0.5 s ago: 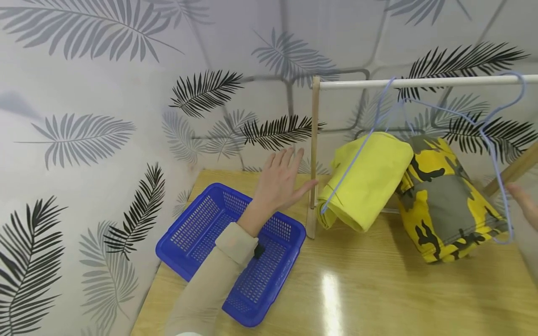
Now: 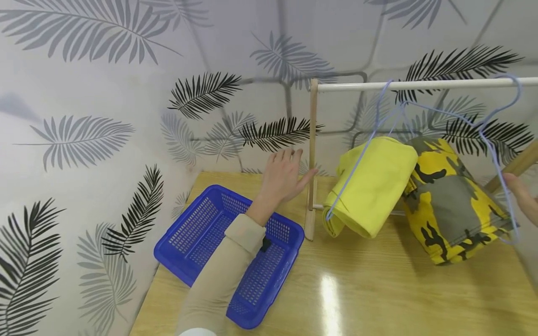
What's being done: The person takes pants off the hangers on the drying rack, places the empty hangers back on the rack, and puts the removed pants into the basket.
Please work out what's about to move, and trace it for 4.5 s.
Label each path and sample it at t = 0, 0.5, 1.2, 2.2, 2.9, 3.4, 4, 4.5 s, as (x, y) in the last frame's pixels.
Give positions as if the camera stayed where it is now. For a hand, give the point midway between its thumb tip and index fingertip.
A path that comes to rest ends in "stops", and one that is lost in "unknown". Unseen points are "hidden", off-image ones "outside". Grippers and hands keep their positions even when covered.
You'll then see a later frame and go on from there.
wooden drying rack: (442, 84) (442, 84) (438, 85) (433, 86) (420, 88) (413, 88) (405, 86) (402, 86)
yellow pants: (372, 185) (372, 185) (372, 185) (362, 185) (348, 185) (345, 185) (341, 179) (338, 178)
light blue wire hanger: (374, 133) (374, 133) (374, 133) (365, 134) (345, 135) (340, 134) (332, 134) (329, 133)
left hand: (307, 161) (309, 161) (308, 162) (302, 162) (287, 165) (282, 166) (277, 164) (276, 164)

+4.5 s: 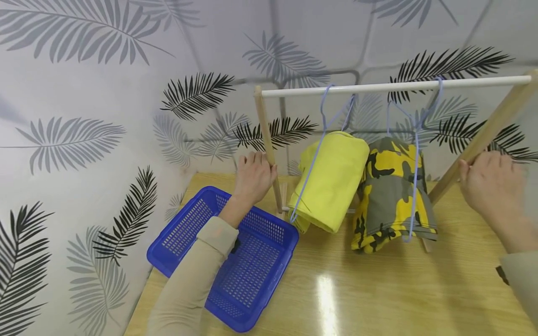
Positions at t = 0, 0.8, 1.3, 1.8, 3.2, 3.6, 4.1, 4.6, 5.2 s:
yellow pants: (330, 180) (320, 180) (320, 180) (320, 180) (320, 180) (320, 180) (320, 180) (323, 173) (314, 177)
right hand: (459, 168) (464, 159) (456, 155) (431, 156) (322, 183) (311, 179) (301, 181) (303, 183) (317, 188)

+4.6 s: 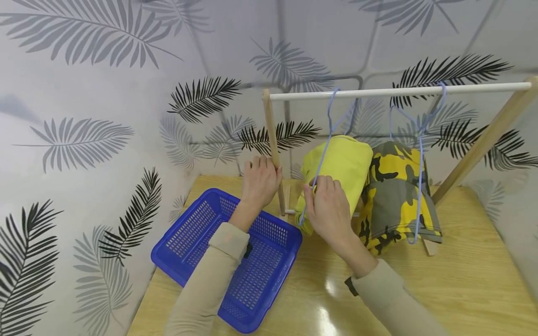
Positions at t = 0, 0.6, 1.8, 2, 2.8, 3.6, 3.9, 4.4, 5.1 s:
yellow pants: (338, 169) (330, 172) (322, 184) (322, 186) (324, 190) (333, 199) (337, 200) (335, 199) (339, 200)
light blue wire hanger: (330, 137) (332, 138) (331, 136) (331, 136) (333, 137) (332, 137) (333, 137) (333, 135) (342, 131)
right hand: (308, 185) (322, 190) (343, 194) (345, 193) (354, 189) (365, 186) (367, 184) (370, 180) (381, 183)

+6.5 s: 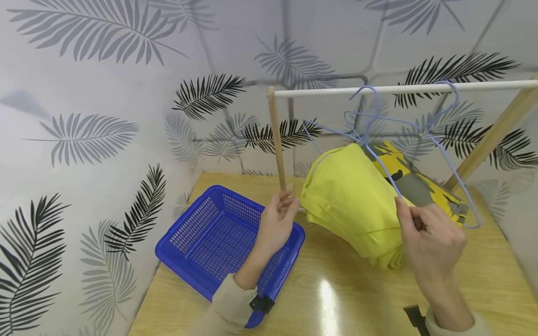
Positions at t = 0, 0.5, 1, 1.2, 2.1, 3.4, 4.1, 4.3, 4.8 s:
yellow pants: (355, 202) (353, 202) (351, 201) (347, 202) (342, 202) (338, 206) (331, 200) (330, 198) (328, 193)
light blue wire hanger: (364, 143) (366, 142) (365, 142) (361, 142) (357, 144) (364, 143) (357, 148) (355, 150) (366, 153)
left hand: (294, 193) (297, 198) (310, 202) (315, 201) (319, 192) (316, 187) (312, 181) (310, 179) (303, 173)
right hand: (395, 205) (393, 209) (392, 208) (388, 208) (384, 208) (385, 208) (374, 211) (374, 211) (381, 217)

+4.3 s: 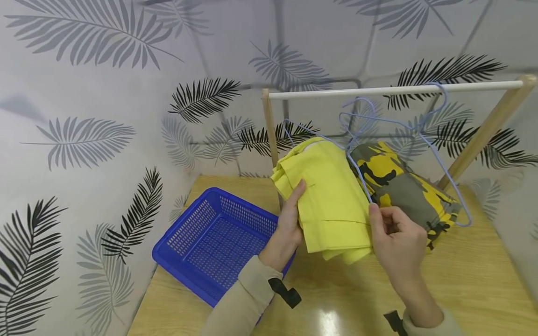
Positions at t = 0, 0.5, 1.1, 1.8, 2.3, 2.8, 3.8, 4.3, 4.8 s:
yellow pants: (324, 198) (323, 193) (321, 193) (323, 193) (322, 204) (318, 216) (279, 237) (257, 234) (235, 225)
light blue wire hanger: (348, 151) (358, 154) (362, 157) (365, 158) (365, 158) (373, 155) (371, 154) (369, 154) (362, 153)
left hand: (305, 179) (298, 174) (297, 174) (298, 174) (302, 179) (300, 189) (265, 207) (244, 205) (222, 198)
right hand: (367, 210) (374, 216) (376, 216) (380, 216) (384, 216) (386, 212) (384, 213) stops

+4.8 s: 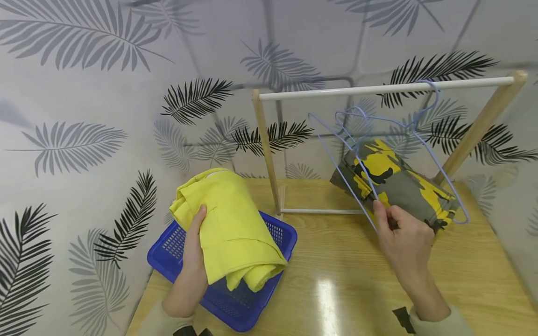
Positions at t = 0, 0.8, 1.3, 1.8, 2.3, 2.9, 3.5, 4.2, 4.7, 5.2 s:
yellow pants: (229, 228) (219, 230) (219, 229) (222, 229) (226, 234) (229, 241) (229, 246) (230, 249) stops
left hand: (215, 201) (207, 205) (209, 204) (213, 207) (216, 214) (216, 226) (217, 232) (216, 235) (199, 230) (206, 219)

